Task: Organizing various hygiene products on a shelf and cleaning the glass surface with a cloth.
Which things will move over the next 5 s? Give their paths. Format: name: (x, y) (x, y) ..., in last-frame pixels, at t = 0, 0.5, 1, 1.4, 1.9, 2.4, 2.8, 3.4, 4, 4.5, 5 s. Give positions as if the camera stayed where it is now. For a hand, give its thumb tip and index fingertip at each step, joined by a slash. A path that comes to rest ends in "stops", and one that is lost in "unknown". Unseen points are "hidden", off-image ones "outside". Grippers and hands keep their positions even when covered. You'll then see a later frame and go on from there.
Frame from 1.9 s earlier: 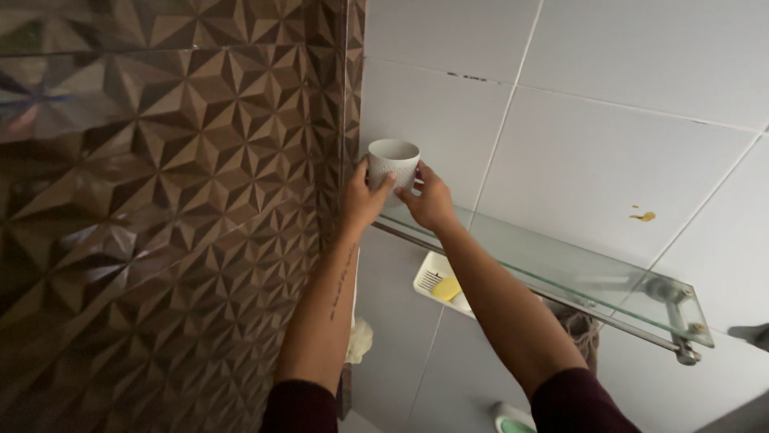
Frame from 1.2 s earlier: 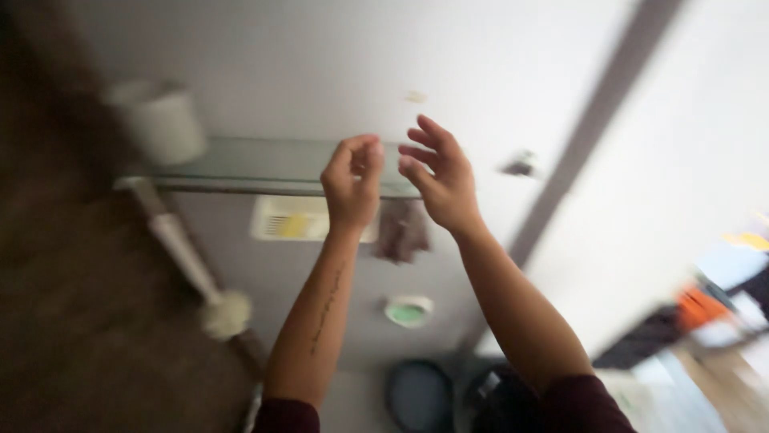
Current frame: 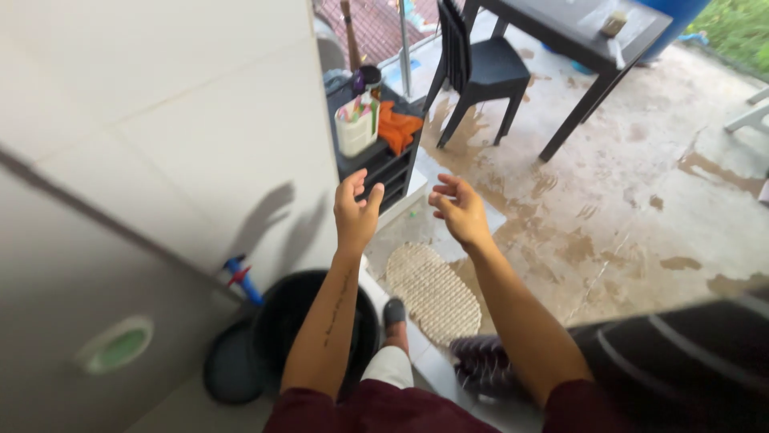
white slotted toothbrush holder with brushes: (357, 127) (357, 127) (357, 127) (357, 127) (354, 131) (352, 127) (364, 128) (381, 194) (360, 269) (304, 355) (284, 361)
green and red toothpaste tube: (374, 114) (374, 114) (374, 114) (374, 114) (374, 114) (366, 107) (381, 105) (399, 166) (371, 235) (295, 318) (194, 256)
left hand: (381, 188)/(365, 171) (383, 130)/(362, 119) (377, 114)/(346, 108) (368, 119)/(333, 119) (365, 131)/(329, 132) (362, 126)/(330, 121) (375, 130)/(350, 121) (404, 192)/(379, 193) (387, 278)/(362, 284) (349, 343)/(302, 404) (323, 343)/(281, 406)
right hand: (434, 196)/(440, 178) (433, 131)/(437, 120) (416, 98)/(418, 88) (403, 101)/(403, 91) (385, 116)/(381, 99) (375, 118)/(365, 102) (390, 114)/(379, 91) (403, 178)/(376, 162) (383, 245)/(344, 239) (308, 307)/(284, 305) (130, 237)/(136, 262)

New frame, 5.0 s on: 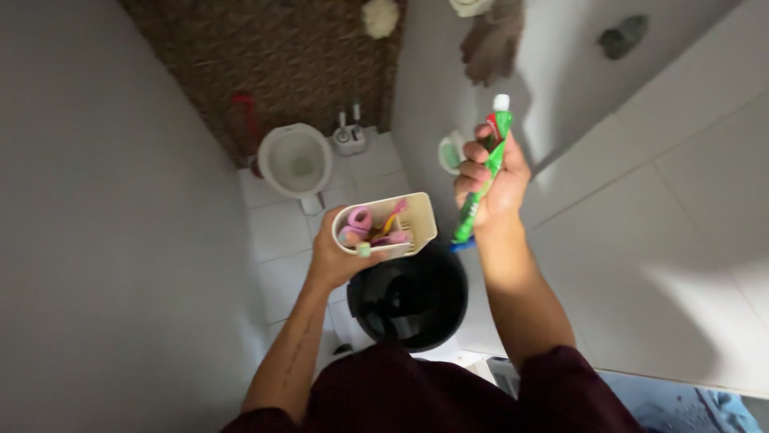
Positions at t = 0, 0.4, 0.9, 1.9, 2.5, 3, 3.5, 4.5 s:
white slotted toothbrush holder with brushes: (384, 227) (408, 210) (372, 148) (345, 34) outside outside outside hidden
green and red toothpaste tube: (483, 171) (506, 143) (442, 92) (365, 8) outside outside outside hidden
left hand: (383, 253)/(354, 211) (407, 233)/(382, 186) (371, 171)/(360, 131) (341, 50)/(354, 11) outside outside outside (543, 17)/outside
right hand: (508, 131)/(486, 131) (548, 116)/(515, 113) (452, 84)/(489, 62) (364, 60)/(392, 23) outside outside outside (558, 109)/(620, 132)

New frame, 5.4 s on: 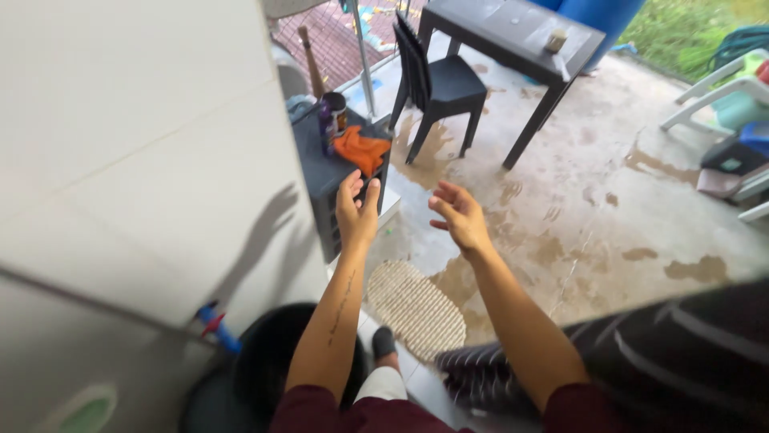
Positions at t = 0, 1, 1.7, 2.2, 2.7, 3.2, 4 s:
purple pump bottle: (326, 124) (326, 124) (324, 131) (331, 126) (371, 119) stops
orange cloth: (361, 148) (361, 148) (359, 150) (388, 117) (397, 140) (401, 146) (398, 139)
left hand: (377, 184)/(360, 172) (354, 134)/(332, 132) (340, 131)/(315, 123) (344, 113)/(326, 110) (382, 114)/(367, 109) (397, 100)/(389, 104) (388, 93)/(382, 100)
right hand: (435, 200)/(441, 182) (389, 125)/(390, 120) (366, 159)/(363, 148) (398, 92)/(385, 87) (392, 127)/(375, 118) (393, 133)/(380, 127) (398, 137)/(384, 124)

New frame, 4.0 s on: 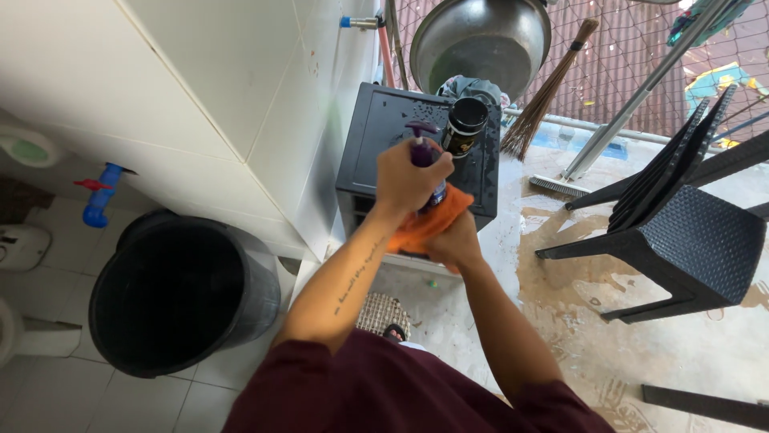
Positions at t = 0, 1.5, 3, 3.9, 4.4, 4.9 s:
purple pump bottle: (427, 172) (354, 198) outside outside hidden outside
orange cloth: (430, 223) (398, 164) (398, 164) hidden hidden hidden
left hand: (446, 158)/(435, 159) (343, 162)/(342, 155) outside outside unknown
right hand: (411, 220)/(424, 189) (382, 206)/(366, 208) outside outside unknown

